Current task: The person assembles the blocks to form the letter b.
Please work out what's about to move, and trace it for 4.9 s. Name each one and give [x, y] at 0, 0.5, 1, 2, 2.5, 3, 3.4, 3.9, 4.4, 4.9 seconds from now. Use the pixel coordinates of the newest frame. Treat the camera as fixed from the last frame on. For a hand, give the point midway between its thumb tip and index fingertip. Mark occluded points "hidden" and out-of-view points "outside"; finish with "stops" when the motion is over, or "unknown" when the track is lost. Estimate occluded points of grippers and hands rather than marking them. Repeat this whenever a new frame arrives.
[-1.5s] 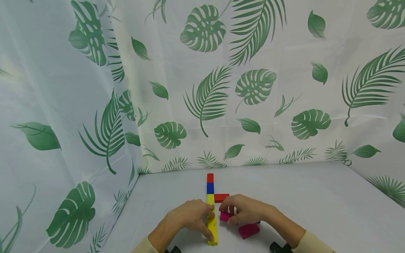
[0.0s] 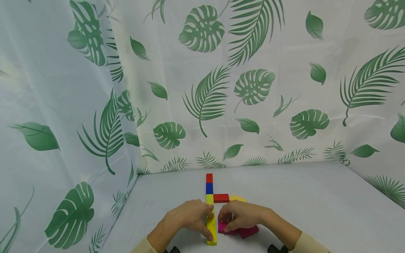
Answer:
right hand: [228, 225] [227, 227] [226, 228] [235, 216] [252, 222] [251, 229] [249, 230] [250, 222] [259, 212] [259, 212]

